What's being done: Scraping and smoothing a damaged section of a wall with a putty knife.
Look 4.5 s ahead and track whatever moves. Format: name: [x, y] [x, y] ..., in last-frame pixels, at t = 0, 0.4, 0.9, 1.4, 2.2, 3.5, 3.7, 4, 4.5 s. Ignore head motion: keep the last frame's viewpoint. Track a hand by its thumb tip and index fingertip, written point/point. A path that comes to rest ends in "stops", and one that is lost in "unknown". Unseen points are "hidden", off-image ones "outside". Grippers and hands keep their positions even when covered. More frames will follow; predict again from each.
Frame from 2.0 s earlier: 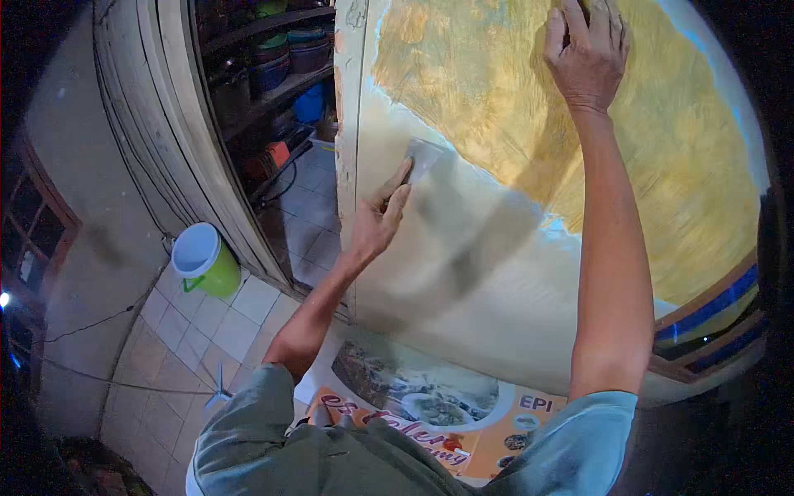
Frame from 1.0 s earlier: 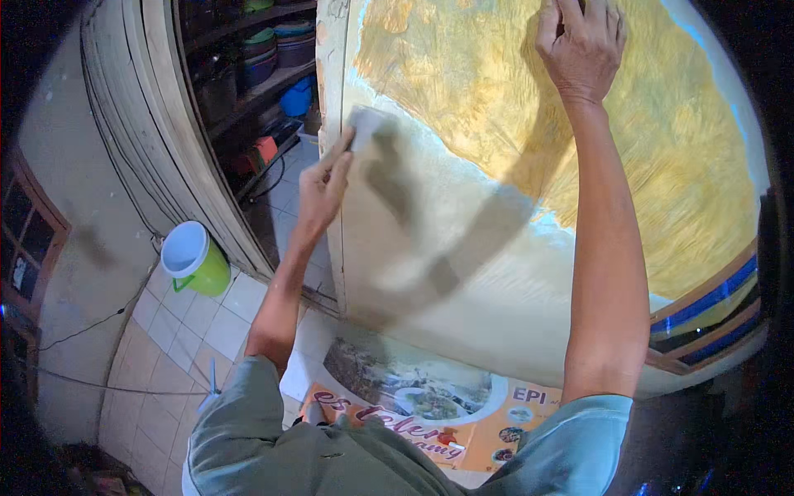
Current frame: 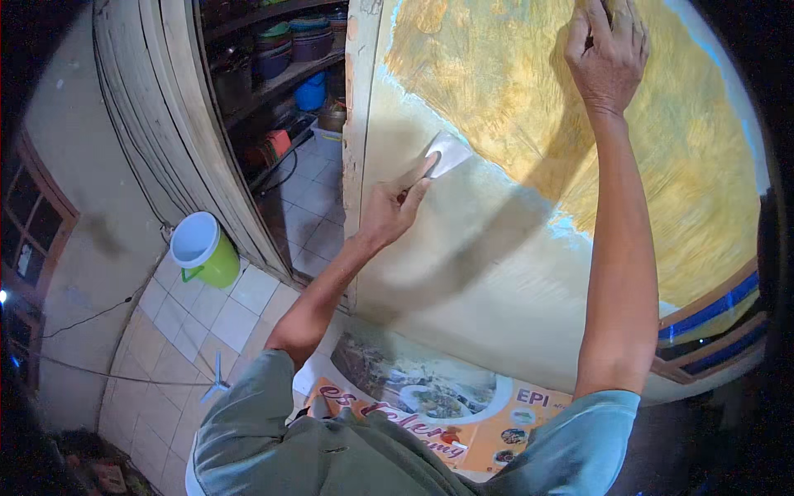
metal putty knife: [440, 157] [390, 134] [374, 121] [377, 120] [376, 118] [384, 83] [387, 36] [385, 63] [396, 72]
left hand: [419, 182]/[422, 160] [379, 165]/[378, 142] [369, 152]/[370, 131] [375, 147]/[373, 122] [374, 140]/[372, 115] [371, 106]/[370, 84] [371, 71]/[371, 49] [371, 85]/[373, 62] [375, 97]/[378, 78]
right hand: [587, 17]/outside [587, 19]/outside [590, 17]/outside [584, 6]/outside [581, 2]/outside [592, 15]/outside stops

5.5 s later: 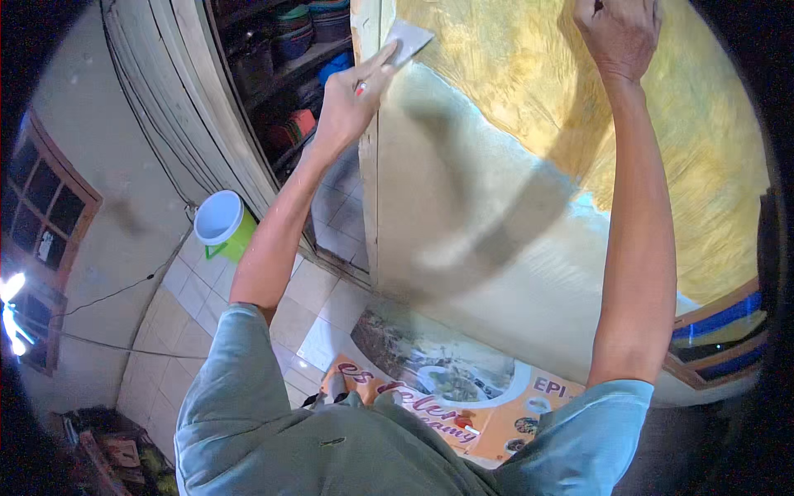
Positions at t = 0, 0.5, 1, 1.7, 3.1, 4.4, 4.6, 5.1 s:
metal putty knife: [402, 46] [459, 40] outside outside outside outside outside outside
left hand: [384, 68]/[383, 50] [448, 63]/[443, 39] [411, 19]/outside outside outside outside outside outside
right hand: outside [641, 10]/outside unknown

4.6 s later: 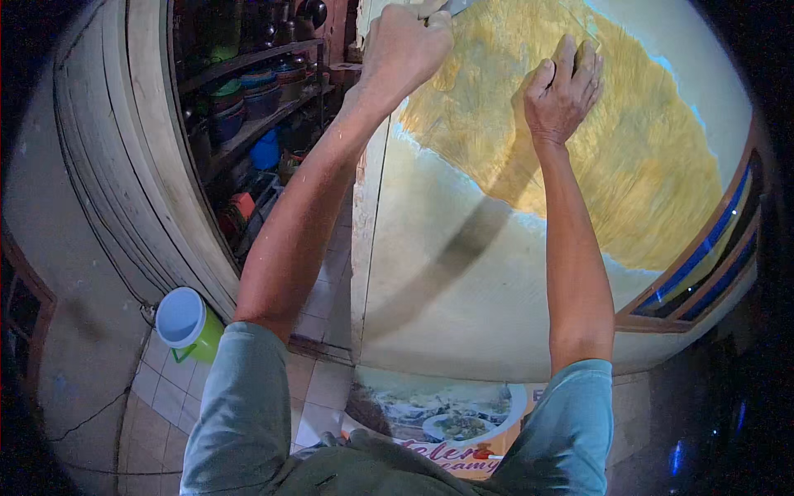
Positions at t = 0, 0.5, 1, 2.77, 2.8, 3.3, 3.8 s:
metal putty knife: [453, 7] [448, 11] [445, 25] [450, 14] [447, 27] [437, 33] [436, 31]
left hand: [443, 24]/[438, 8] [441, 26]/[434, 15] [436, 37]/[431, 19] [443, 27]/[435, 13] [439, 44]/[432, 26] [430, 53]/[426, 35] [429, 46]/[425, 27]

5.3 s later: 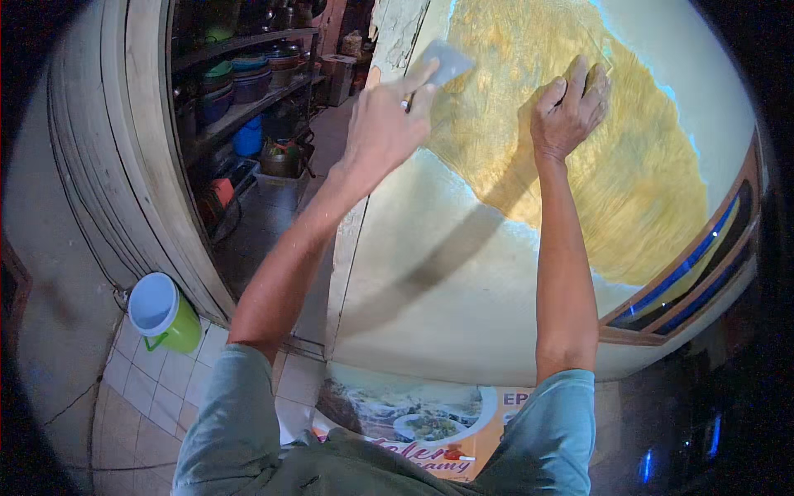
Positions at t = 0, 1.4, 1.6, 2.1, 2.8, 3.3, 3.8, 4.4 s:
metal putty knife: [438, 67] [396, 109] [400, 152] [412, 148] [424, 127] [435, 106] [445, 88] [447, 90]
left hand: [427, 96]/[428, 72] [381, 138]/[384, 112] [386, 174]/[391, 148] [394, 175]/[402, 149] [411, 147]/[417, 121] [425, 125]/[428, 100] [431, 112]/[434, 91] [437, 113]/[439, 89]
right hand: [561, 79]/[579, 56] [546, 74]/[563, 53] [546, 73]/[563, 51] [546, 75]/[562, 54] stops

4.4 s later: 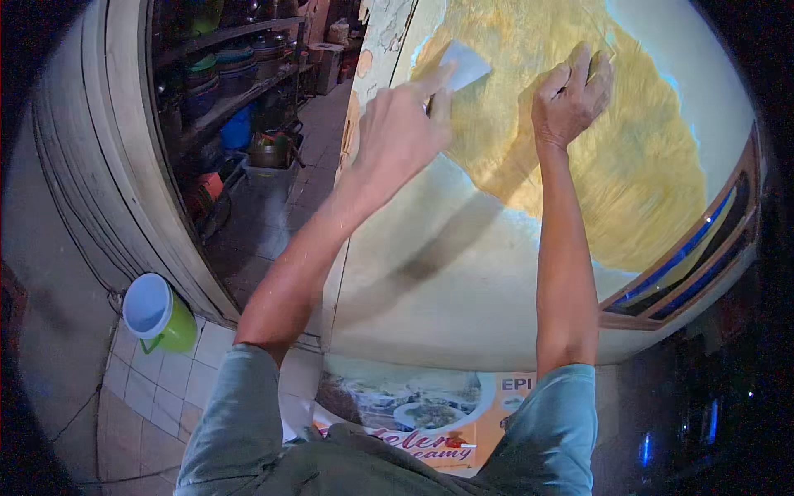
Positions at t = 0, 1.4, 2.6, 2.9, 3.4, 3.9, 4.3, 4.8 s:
metal putty knife: [455, 71] [537, 63] [549, 200] [539, 208] [542, 222] [548, 239] [547, 248] [548, 241]
left hand: [445, 97]/[446, 70] [523, 98]/[523, 62] [541, 225]/[545, 194] [535, 232]/[536, 202] [535, 240]/[544, 211] [542, 263]/[547, 234] [539, 272]/[546, 243] [543, 263]/[549, 235]
right hand: [564, 64]/[580, 42] [624, 98]/[644, 77] [559, 271]/[586, 238] [552, 258]/[578, 227] [545, 260]/[572, 228] [549, 274]/[576, 241] stops

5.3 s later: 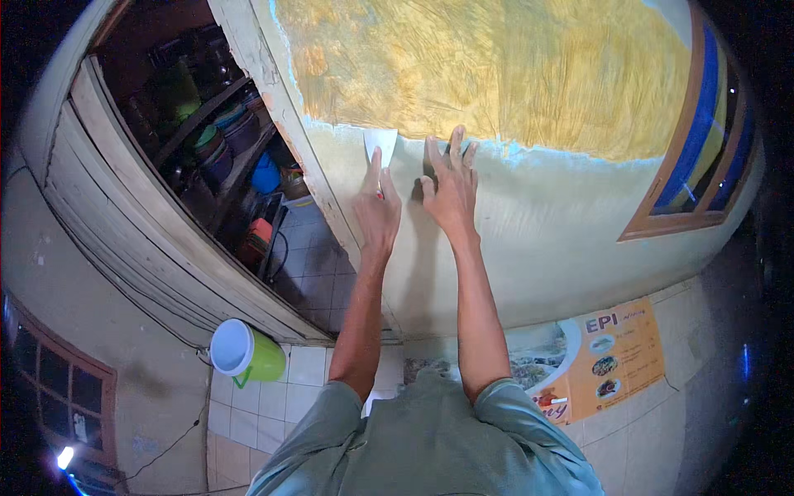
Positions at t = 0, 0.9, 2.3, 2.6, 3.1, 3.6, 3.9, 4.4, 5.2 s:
metal putty knife: [378, 150] [376, 154] [355, 143] [339, 128] [392, 129] [478, 157] [481, 159] [471, 147] [449, 151]
left hand: [384, 171]/[375, 147] [381, 178]/[373, 161] [364, 160]/[353, 147] [351, 148]/[340, 130] [394, 161]/[387, 131] [410, 155]/[387, 103] [415, 95]/[407, 52] [391, 99]/[379, 59] [369, 107]/[354, 70]
right hand: [430, 179]/[430, 139] [425, 178]/[425, 136] [425, 172]/[425, 132] [425, 174]/[425, 135] [430, 155]/[436, 138] [478, 156]/[471, 154] [476, 164]/[491, 147] [465, 148]/[480, 140] [442, 149]/[459, 143]

